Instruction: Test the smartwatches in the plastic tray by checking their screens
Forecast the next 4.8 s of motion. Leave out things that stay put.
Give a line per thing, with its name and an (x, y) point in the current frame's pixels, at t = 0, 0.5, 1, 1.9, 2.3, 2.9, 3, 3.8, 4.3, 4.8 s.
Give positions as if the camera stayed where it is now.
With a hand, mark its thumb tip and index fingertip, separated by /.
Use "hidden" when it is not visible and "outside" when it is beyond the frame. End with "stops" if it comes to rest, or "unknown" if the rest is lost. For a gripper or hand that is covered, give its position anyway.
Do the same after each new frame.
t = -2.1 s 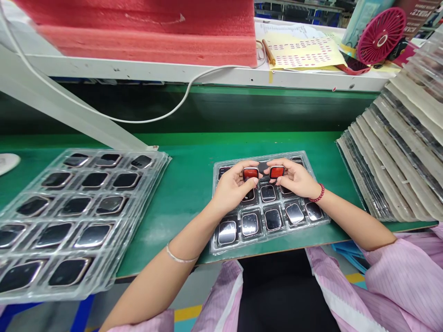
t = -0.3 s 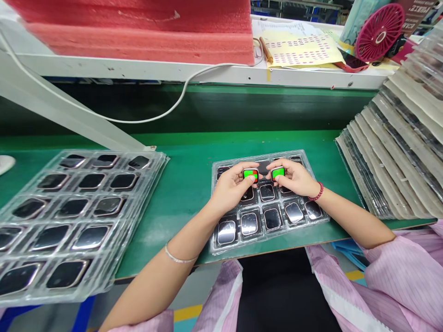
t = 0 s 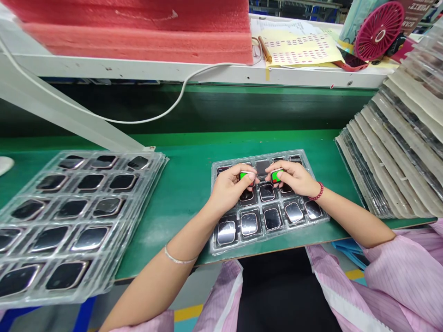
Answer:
pink-cased square smartwatch: (247, 176) (249, 175) (250, 173) (249, 173) (249, 171) (234, 158) (243, 162) (252, 172) stops
pink-cased square smartwatch: (276, 175) (278, 172) (274, 170) (276, 172) (276, 168) (291, 149) (284, 155) (280, 169) stops
left hand: (259, 174)/(257, 174) (260, 181)/(257, 170) (257, 183)/(256, 166) (257, 181)/(257, 166) (258, 181)/(254, 158) (231, 152)/(247, 158) (246, 167)/(251, 158) (257, 178)/(258, 161) stops
right hand: (273, 175)/(266, 172) (273, 180)/(266, 168) (277, 180)/(265, 164) (277, 178)/(265, 167) (275, 180)/(267, 156) (293, 144)/(277, 151) (284, 159)/(276, 151) (276, 178)/(271, 165) stops

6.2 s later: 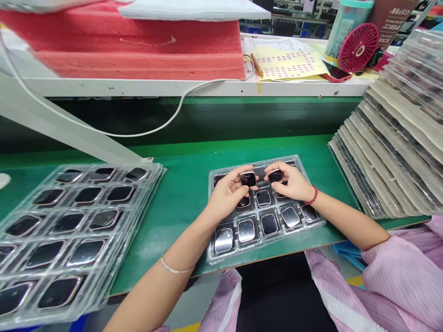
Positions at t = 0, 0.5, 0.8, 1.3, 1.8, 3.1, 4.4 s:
pink-cased square smartwatch: (248, 179) (256, 280) hidden (249, 169) (237, 162) (227, 181) (263, 304)
pink-cased square smartwatch: (275, 176) (276, 172) (276, 165) hidden (275, 157) (299, 156) (306, 251)
right hand: (273, 186)/(266, 173) (273, 178)/(267, 165) (284, 158)/(270, 152) unknown

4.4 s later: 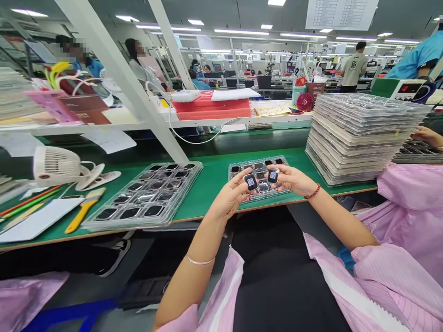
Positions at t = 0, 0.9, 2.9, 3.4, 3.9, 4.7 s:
pink-cased square smartwatch: (251, 182) (248, 159) (244, 165) (244, 165) (244, 165) hidden
pink-cased square smartwatch: (273, 175) (257, 158) stops
pink-cased square smartwatch: (269, 163) (269, 163) (269, 163) (269, 163) (269, 163) (255, 152)
pink-cased square smartwatch: (279, 161) (279, 161) (279, 161) (279, 161) (279, 161) (272, 152)
left hand: (251, 182)/(252, 169) (248, 160)/(248, 156) unknown
right hand: (275, 177)/(268, 167) (257, 159)/(251, 154) unknown

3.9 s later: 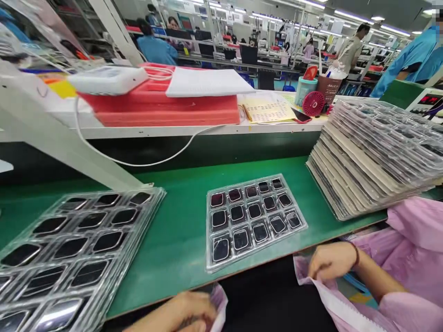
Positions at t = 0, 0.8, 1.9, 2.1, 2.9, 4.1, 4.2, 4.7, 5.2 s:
pink-cased square smartwatch: (264, 186) (249, 172) (246, 185) (247, 187) (244, 189) (245, 189) (245, 188) (242, 185) (244, 189)
pink-cased square smartwatch: (277, 184) (271, 173) (262, 181) (262, 182) (264, 185) stops
right hand: (312, 275)/(308, 278) (269, 172)/(269, 170) (263, 185)/(257, 175) (263, 188)/(256, 175) (260, 187)/(257, 182) (260, 185)/(256, 184) (260, 186)/(256, 183) (260, 191)/(256, 184) (261, 185)/(254, 184)

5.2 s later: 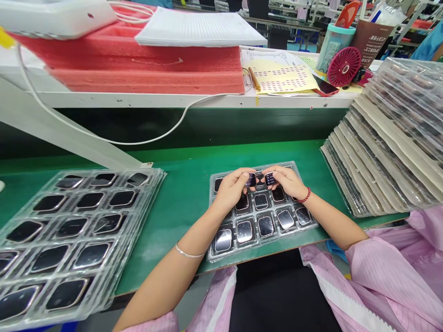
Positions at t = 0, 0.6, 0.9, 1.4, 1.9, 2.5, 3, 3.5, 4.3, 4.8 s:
left hand: (252, 174)/(255, 170) (254, 182)/(255, 168) (254, 180)/(256, 171) (255, 179)/(257, 173) (254, 179)/(257, 173) (256, 182)/(255, 172) (255, 182)/(255, 168) (254, 184)/(254, 168) (253, 186)/(255, 168) (252, 187)/(256, 168)

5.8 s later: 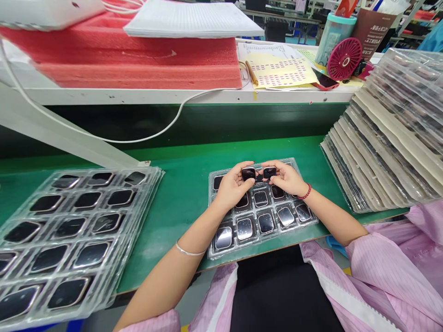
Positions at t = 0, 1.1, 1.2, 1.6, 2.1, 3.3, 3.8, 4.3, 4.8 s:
pink-cased square smartwatch: (248, 173) (250, 174) (250, 173) (249, 174) (247, 176) (248, 173) (248, 176) (246, 169) (235, 162)
pink-cased square smartwatch: (269, 172) (275, 174) (274, 172) (271, 172) (272, 174) (270, 172) (269, 174) (275, 165) (281, 157)
left hand: (256, 180)/(254, 164) (253, 176)/(255, 165) (253, 177)/(255, 163) (255, 179)/(254, 165) (256, 179)/(254, 169) (253, 181)/(254, 164) (254, 182)/(255, 169) (251, 175)/(250, 160) (228, 156)/(247, 162)
right hand: (270, 179)/(260, 167) (269, 176)/(267, 173) (269, 177)/(266, 171) (268, 179)/(263, 167) (269, 179)/(264, 171) (271, 181)/(261, 168) (271, 181)/(260, 170) (272, 175)/(266, 157) (285, 152)/(270, 161)

